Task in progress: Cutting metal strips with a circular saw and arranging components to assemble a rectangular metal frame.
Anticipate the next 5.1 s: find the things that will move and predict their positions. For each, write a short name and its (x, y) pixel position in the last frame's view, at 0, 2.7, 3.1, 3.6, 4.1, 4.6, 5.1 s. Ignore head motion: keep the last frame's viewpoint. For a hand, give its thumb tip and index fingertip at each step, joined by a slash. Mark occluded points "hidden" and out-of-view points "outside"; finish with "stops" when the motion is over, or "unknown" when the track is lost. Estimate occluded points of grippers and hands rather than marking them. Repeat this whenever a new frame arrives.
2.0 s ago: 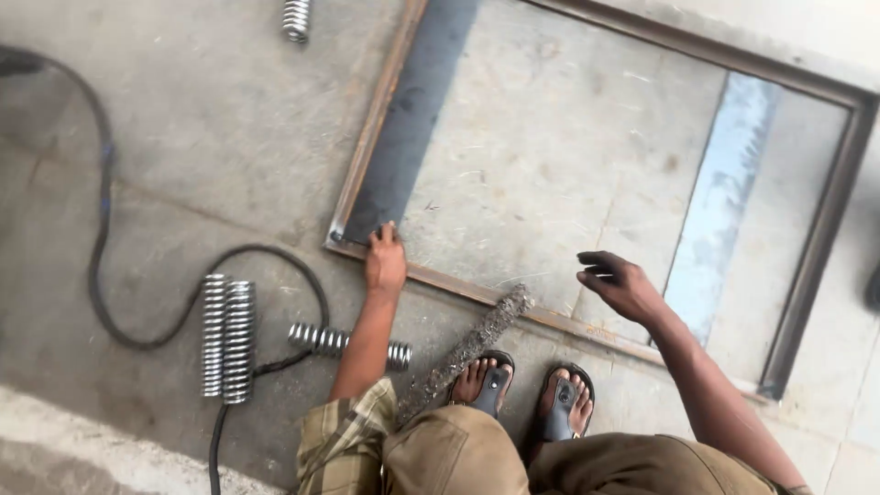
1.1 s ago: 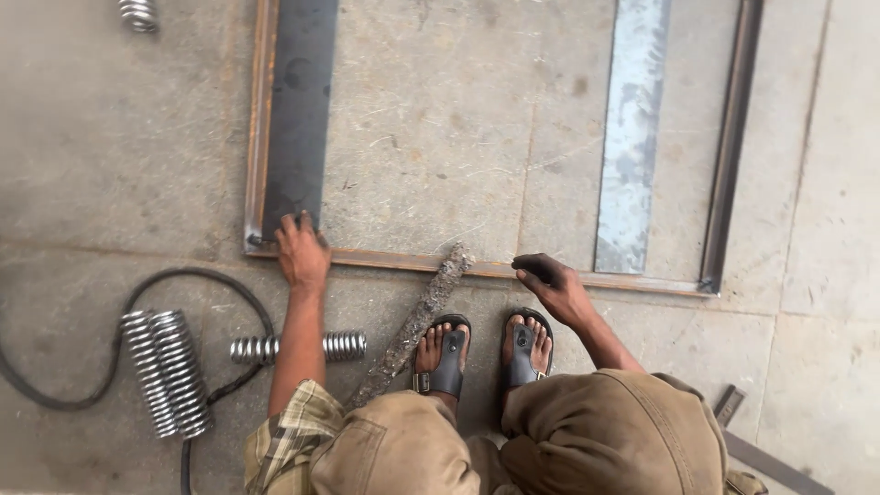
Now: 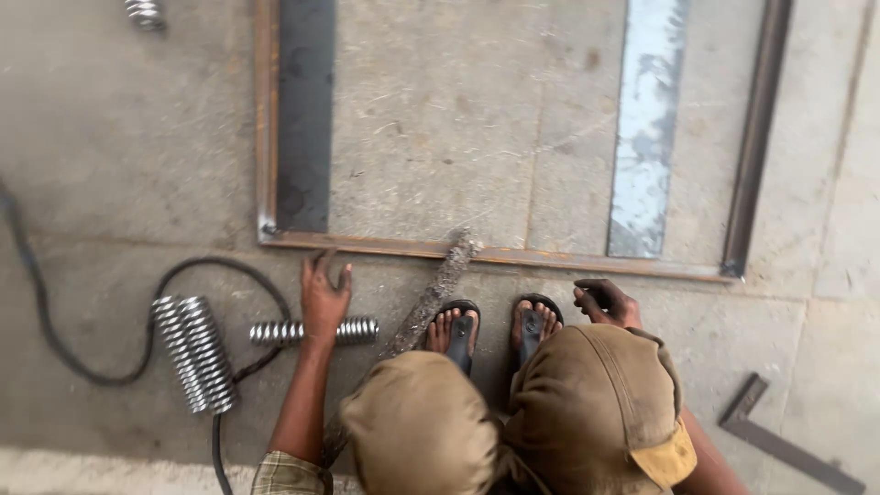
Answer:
dark flat metal strip: (305, 94) (305, 94) (305, 94) (312, 137) (307, 124) (303, 154) (276, 200)
left hand: (350, 266)/(333, 248) outside outside outside outside/(479, 459) outside/(480, 457) outside/(469, 466)
right hand: (579, 295)/(580, 286) (445, 256)/(437, 240) (398, 255)/(390, 236) (359, 239)/(323, 232) (365, 234)/(327, 227) stops

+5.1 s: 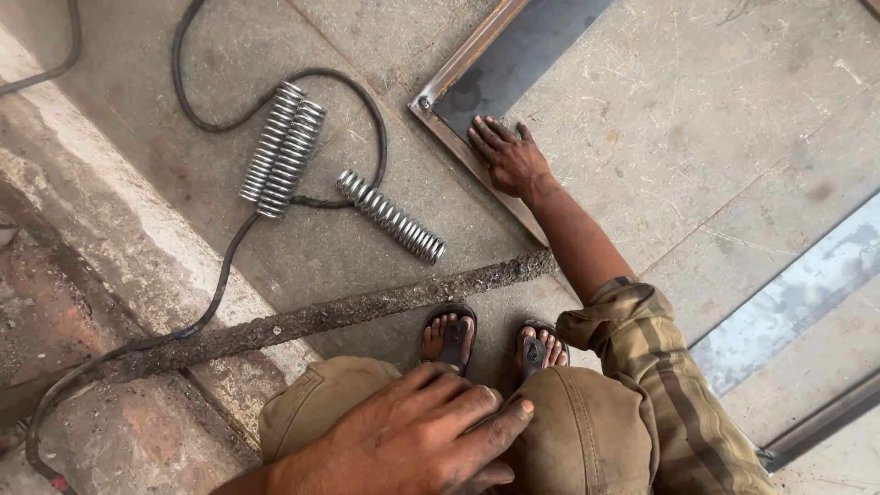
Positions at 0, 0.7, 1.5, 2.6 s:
left hand: (503, 488)/(521, 409) outside/(515, 436) (510, 445)/(539, 399) (494, 405)/(501, 384)
right hand: (496, 159)/(467, 129) (550, 187)/(540, 179) (544, 203)/(539, 208) (527, 273)/(538, 282)

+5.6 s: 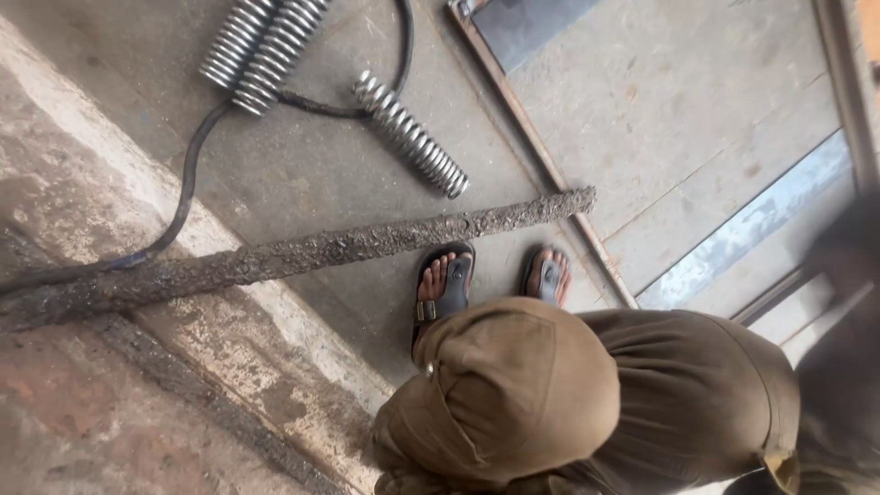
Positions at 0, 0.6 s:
dark flat metal strip: (547, 14) outside
left hand: (97, 390)/(74, 368) (511, 83)/(515, 22)
right hand: (762, 124)/(748, 89) (599, 35)/(632, 5)

